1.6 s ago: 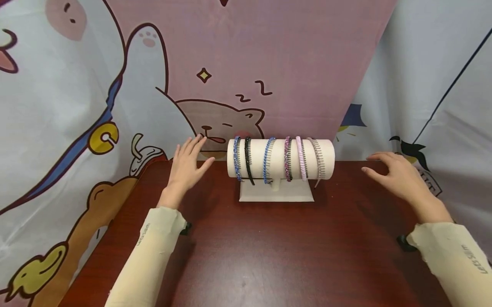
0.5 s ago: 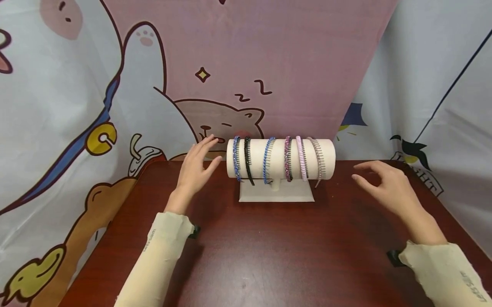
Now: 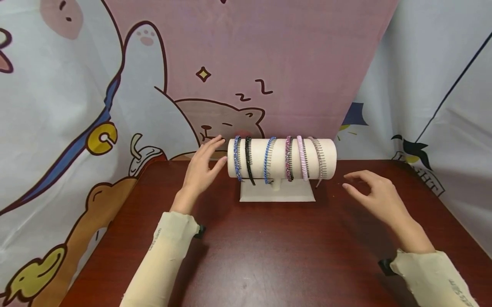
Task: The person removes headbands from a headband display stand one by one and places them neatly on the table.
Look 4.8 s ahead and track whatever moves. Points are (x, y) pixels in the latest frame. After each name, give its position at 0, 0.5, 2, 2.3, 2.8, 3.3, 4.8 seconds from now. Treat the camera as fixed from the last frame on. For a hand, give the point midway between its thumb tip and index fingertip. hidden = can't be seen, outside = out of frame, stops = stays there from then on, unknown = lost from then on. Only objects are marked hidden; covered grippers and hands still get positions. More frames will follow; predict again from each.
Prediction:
thin pale pink beaded headband: (321, 155) (321, 155) (321, 155) (321, 155) (319, 156) (330, 155) (358, 132)
right hand: (351, 182) (342, 187) (326, 189) (323, 189) (327, 188) (335, 185) (375, 172)

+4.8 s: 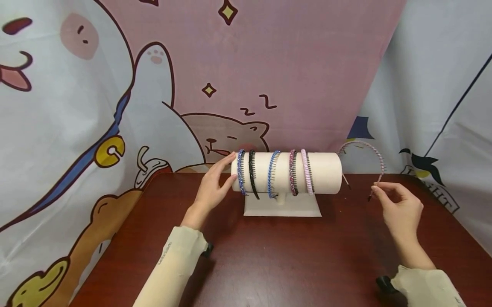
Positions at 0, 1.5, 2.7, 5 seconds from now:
thin pale pink beaded headband: (363, 144) (386, 143) (395, 152) hidden
right hand: (383, 186) (410, 185) (426, 190) unknown

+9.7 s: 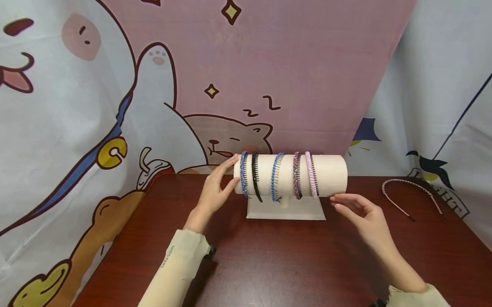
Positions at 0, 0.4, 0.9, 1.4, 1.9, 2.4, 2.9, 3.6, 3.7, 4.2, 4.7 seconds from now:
wide light pink toothed headband: (311, 172) (311, 172) (311, 172) (310, 173) (305, 172) (304, 172) (304, 173) (299, 174) (300, 174) (307, 174) (312, 172)
right hand: (342, 201) (327, 199) (320, 202) (317, 204) (313, 203) (308, 203) (307, 204) (303, 206) (305, 206) (313, 204) (319, 204)

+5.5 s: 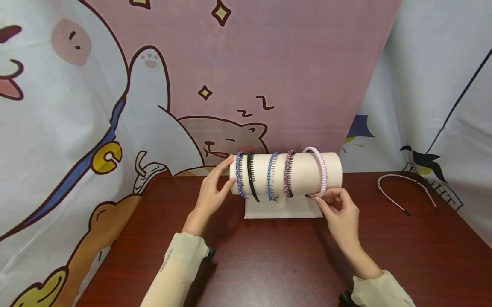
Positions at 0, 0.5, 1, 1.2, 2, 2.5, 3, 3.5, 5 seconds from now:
wide light pink toothed headband: (322, 165) (329, 163) (336, 161) (337, 161) (345, 158) (357, 154) (367, 153) (368, 156) (363, 165)
right hand: (326, 196) (333, 195) (341, 194) (344, 194) (354, 192) (366, 188) (381, 188) (386, 188) (389, 187)

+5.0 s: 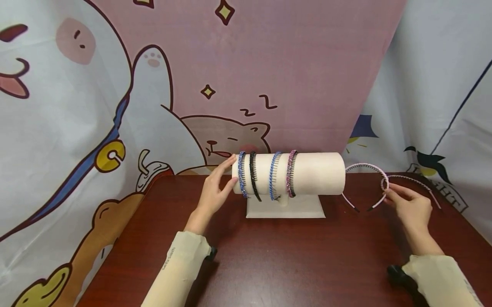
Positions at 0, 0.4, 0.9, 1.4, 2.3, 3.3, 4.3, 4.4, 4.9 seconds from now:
wide light pink toothed headband: (367, 165) (365, 166) (363, 171) (360, 176) stops
right hand: (393, 187) (391, 187) (389, 189) (390, 190) (395, 192) (397, 190) (377, 180) (373, 181) (354, 187)

